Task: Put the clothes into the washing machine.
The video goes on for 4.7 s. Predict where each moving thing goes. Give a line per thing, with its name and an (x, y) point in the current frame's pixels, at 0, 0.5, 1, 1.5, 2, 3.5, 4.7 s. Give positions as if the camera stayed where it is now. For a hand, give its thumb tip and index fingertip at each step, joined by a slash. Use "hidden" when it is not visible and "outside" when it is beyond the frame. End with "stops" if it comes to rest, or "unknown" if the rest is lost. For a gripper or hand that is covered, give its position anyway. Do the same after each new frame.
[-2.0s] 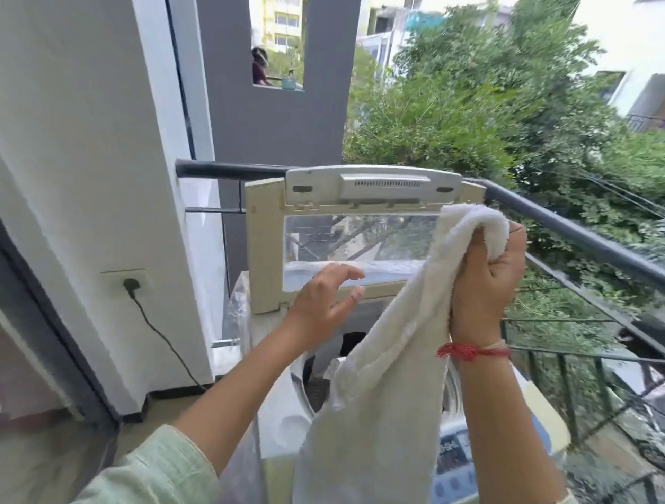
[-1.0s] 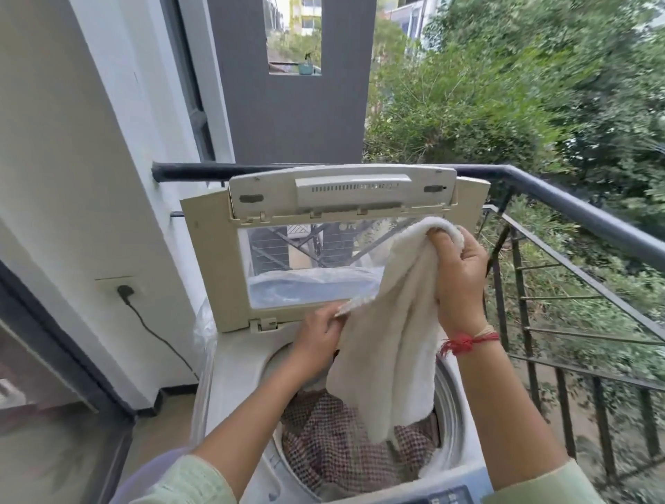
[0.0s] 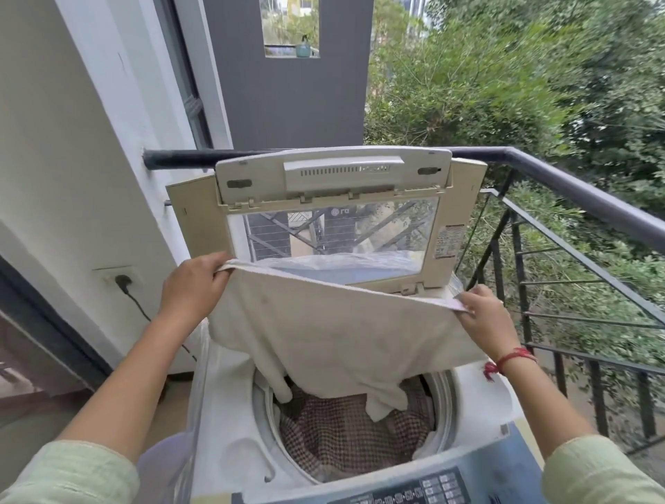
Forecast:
white towel: (343, 333) (335, 358) (345, 392) (343, 399) (344, 402) (354, 404) (354, 404)
left hand: (228, 263)/(234, 261) (278, 296)/(290, 298) (305, 444)/(296, 440) (314, 441)/(324, 393) (324, 444)/(324, 398) (291, 371)/(291, 353) outside
right hand: (456, 304)/(459, 313) (426, 298)/(405, 293) (406, 447)/(388, 439) (378, 432)/(364, 381) (377, 443)/(364, 383) (332, 389)/(334, 343) outside/(152, 497)

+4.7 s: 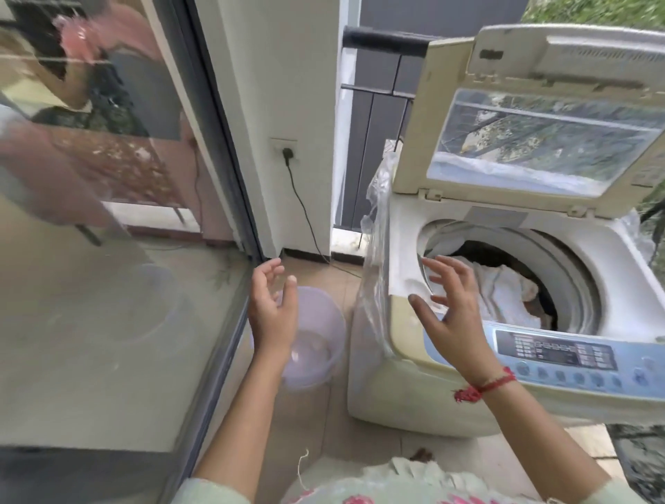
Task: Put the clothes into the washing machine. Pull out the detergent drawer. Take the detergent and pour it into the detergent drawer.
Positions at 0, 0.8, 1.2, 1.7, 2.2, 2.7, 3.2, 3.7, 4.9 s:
left hand: (292, 278)/(284, 261) (513, 229)/(521, 218) (505, 234)/(503, 226) (464, 224)/(474, 239) (470, 205)/(479, 221) (473, 207)/(483, 223) (471, 218)/(476, 230) (463, 234)/(460, 240) outside
right hand: (412, 297)/(419, 262) (620, 253)/(639, 228) (577, 237)/(586, 218) (529, 224)/(509, 240) (527, 211)/(501, 224) (517, 212)/(499, 226) (514, 221)/(504, 227) (515, 229)/(502, 243) outside

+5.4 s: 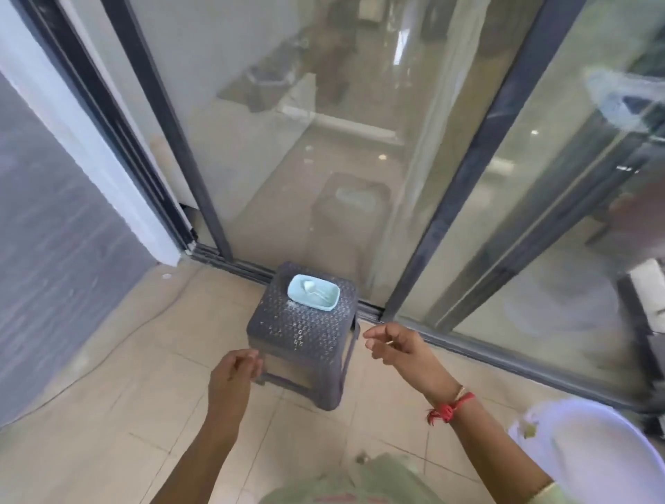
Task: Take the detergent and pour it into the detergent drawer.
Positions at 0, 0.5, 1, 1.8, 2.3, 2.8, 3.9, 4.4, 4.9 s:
small light blue scoop: (313, 291) (313, 291) (315, 287) (310, 289) (308, 291) (300, 294) (321, 297) (327, 294) (404, 305)
left hand: (254, 356)/(262, 355) (271, 321)/(274, 316) (292, 305)/(287, 282) (295, 302)/(298, 274) (294, 302)/(297, 275) (295, 301)/(297, 275) (293, 306)/(294, 270) (295, 300)/(293, 267) (342, 313)/(342, 272)
right hand: (369, 344)/(364, 340) (340, 291)/(336, 294) (321, 292)/(323, 286) (314, 305)/(310, 299) (324, 296)/(315, 294) (304, 298)/(302, 300) (321, 297)/(322, 297) (328, 295)/(328, 295) (404, 311)/(401, 306)

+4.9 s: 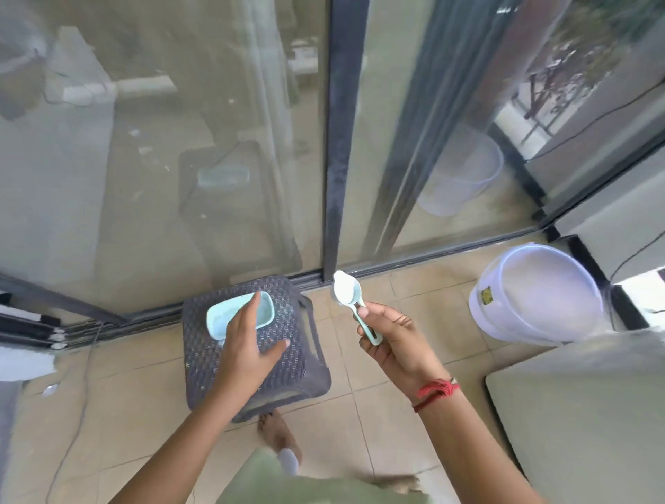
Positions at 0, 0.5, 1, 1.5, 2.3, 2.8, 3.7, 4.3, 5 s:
small light blue scoop: (352, 299) outside outside outside outside outside outside outside outside
left hand: (287, 342)/(258, 295) outside/(634, 349) outside outside outside outside outside outside outside
right hand: (358, 314)/(351, 309) outside outside outside outside outside outside outside outside

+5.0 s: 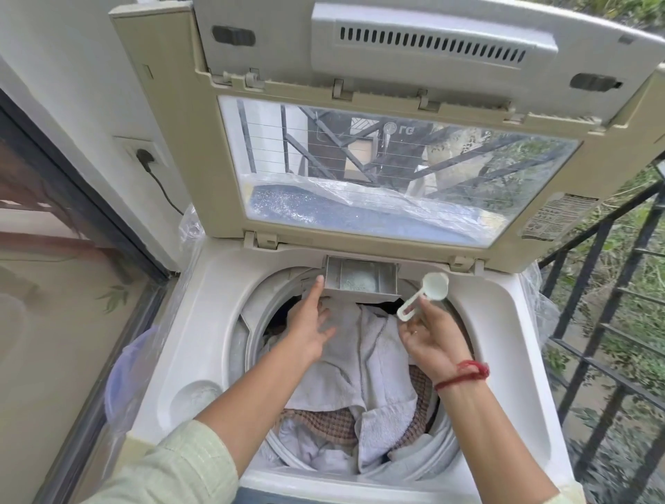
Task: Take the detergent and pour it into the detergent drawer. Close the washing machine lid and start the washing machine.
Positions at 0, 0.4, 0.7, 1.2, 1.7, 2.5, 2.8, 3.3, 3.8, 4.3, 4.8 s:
small light blue scoop: (427, 291) (409, 298) (410, 284) (411, 263) (395, 293) outside hidden hidden hidden outside hidden
left hand: (325, 279)/(322, 289) (325, 289)/(320, 288) (327, 277)/(324, 279) (321, 263)/(325, 260) (293, 288)/(298, 285) outside unknown
right hand: (415, 296)/(415, 294) (390, 300)/(394, 298) (392, 287)/(396, 285) (394, 268)/(397, 264) (377, 306)/(381, 303) outside unknown

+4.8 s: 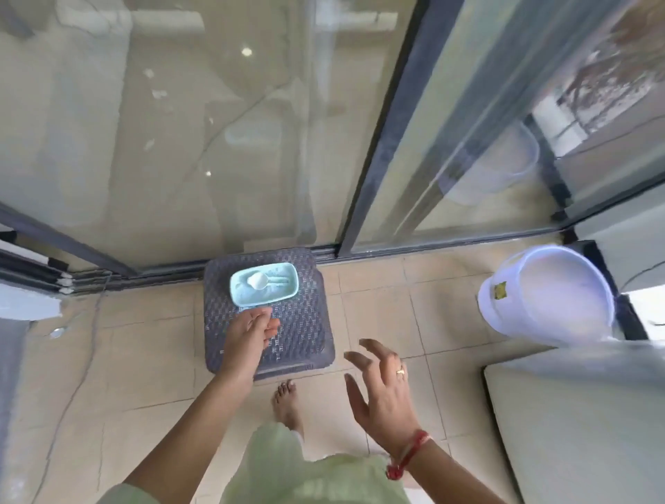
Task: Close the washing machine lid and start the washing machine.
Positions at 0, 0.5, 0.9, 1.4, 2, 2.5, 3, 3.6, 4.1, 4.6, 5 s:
left hand: (269, 312)/(274, 312) (642, 436)/outside outside outside unknown
right hand: (349, 378)/(346, 353) outside outside outside unknown

